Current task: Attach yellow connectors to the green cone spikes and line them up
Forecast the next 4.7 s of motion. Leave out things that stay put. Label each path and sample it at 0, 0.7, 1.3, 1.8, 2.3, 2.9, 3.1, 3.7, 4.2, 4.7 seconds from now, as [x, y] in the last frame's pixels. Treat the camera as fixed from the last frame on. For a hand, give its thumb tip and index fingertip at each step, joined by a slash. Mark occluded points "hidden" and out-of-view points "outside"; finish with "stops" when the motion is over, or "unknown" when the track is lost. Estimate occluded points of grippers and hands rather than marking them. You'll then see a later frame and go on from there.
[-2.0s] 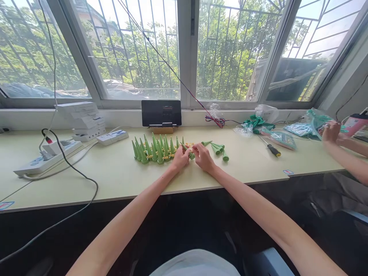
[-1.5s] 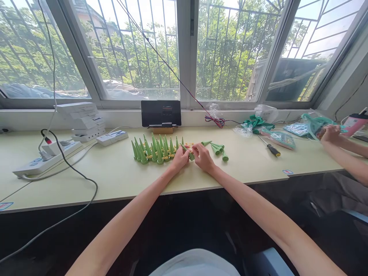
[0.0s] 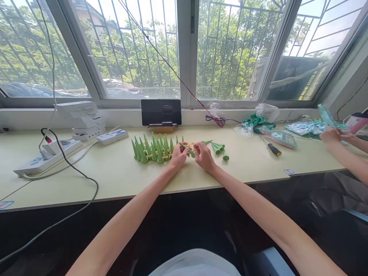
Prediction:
left hand: [191, 147]/[188, 145] [191, 145]/[188, 144] [192, 146]/[190, 147] [191, 146]/[187, 154] [192, 149]/[190, 154] [193, 151]/[191, 150] [194, 153]/[193, 152] [193, 152]/[189, 156] stops

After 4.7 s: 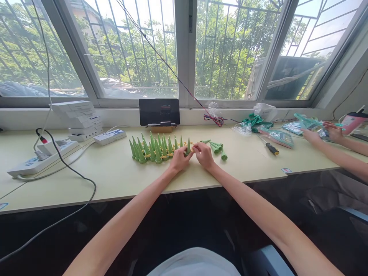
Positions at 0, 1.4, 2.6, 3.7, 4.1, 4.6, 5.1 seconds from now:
left hand: [195, 152]/[187, 156] [194, 150]/[191, 153] [193, 146]/[187, 153] [191, 145]/[187, 154] [191, 145]/[187, 154] [191, 145]/[189, 147] [194, 152]/[192, 152]

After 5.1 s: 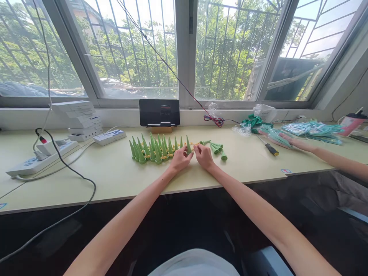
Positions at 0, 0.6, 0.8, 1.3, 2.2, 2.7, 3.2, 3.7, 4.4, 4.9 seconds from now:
green cone spike: [188, 146] [187, 145] [188, 145] [187, 146] [189, 148] [189, 149] [189, 154] [189, 148] stops
left hand: [194, 153]/[192, 153] [192, 148]/[186, 139] [192, 148]/[187, 140] [192, 149]/[188, 142] [195, 155]/[189, 142] [194, 156]/[188, 142] [194, 157]/[193, 145] [194, 152]/[191, 141] [194, 155]/[191, 152] [194, 156]/[192, 154]

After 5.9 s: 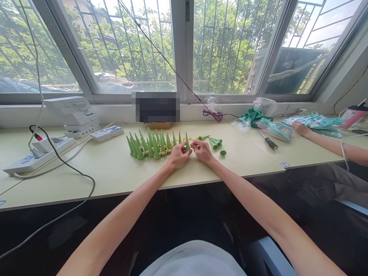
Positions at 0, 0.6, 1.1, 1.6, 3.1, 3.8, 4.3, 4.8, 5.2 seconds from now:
left hand: [192, 151]/[189, 151] [191, 150]/[191, 146] [191, 150]/[191, 147] [190, 150]/[191, 146] [193, 150]/[191, 142] [194, 148]/[191, 143] [196, 149]/[194, 145] stops

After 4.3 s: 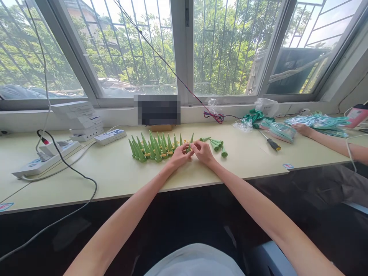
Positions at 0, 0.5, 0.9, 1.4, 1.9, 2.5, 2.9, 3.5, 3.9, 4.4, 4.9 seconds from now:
green cone spike: [190, 145] [190, 145] [190, 143] [190, 143] [190, 143] [188, 146] [188, 146] [188, 146] [187, 150] stops
small yellow connector: hidden hidden hidden hidden hidden [196, 143] [195, 144] [193, 148] [192, 150] [194, 154] [193, 157]
left hand: [197, 151]/[195, 147] [197, 151]/[196, 148] [195, 150]/[195, 148] [194, 150]/[195, 149] [194, 150]/[195, 149] [191, 142]/[191, 146] [193, 144]/[191, 145] [193, 149]/[189, 143] [193, 152]/[190, 148] [196, 155]/[192, 152] [195, 151]/[191, 150]
right hand: [191, 144]/[194, 150] [193, 145]/[196, 151] [190, 148]/[193, 151] [189, 149]/[192, 152] [189, 149]/[192, 152] [202, 141]/[200, 141] [198, 147]/[197, 144] [195, 149]/[191, 150] [196, 148]/[193, 151] [196, 148]/[195, 150] [198, 141]/[197, 143]

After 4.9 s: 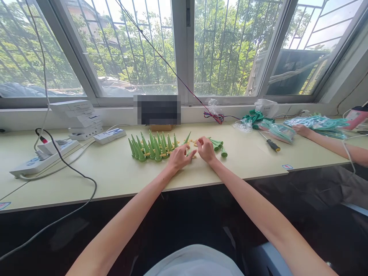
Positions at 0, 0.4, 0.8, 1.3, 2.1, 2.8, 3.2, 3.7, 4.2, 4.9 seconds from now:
right hand: [198, 142]/[197, 143] [195, 143]/[195, 145] [193, 145]/[193, 147] [192, 146]/[193, 149] [192, 146]/[193, 149] [192, 146]/[193, 149] [191, 146]/[194, 150] [191, 146]/[194, 150] [194, 144]/[196, 148] [195, 143]/[196, 148]

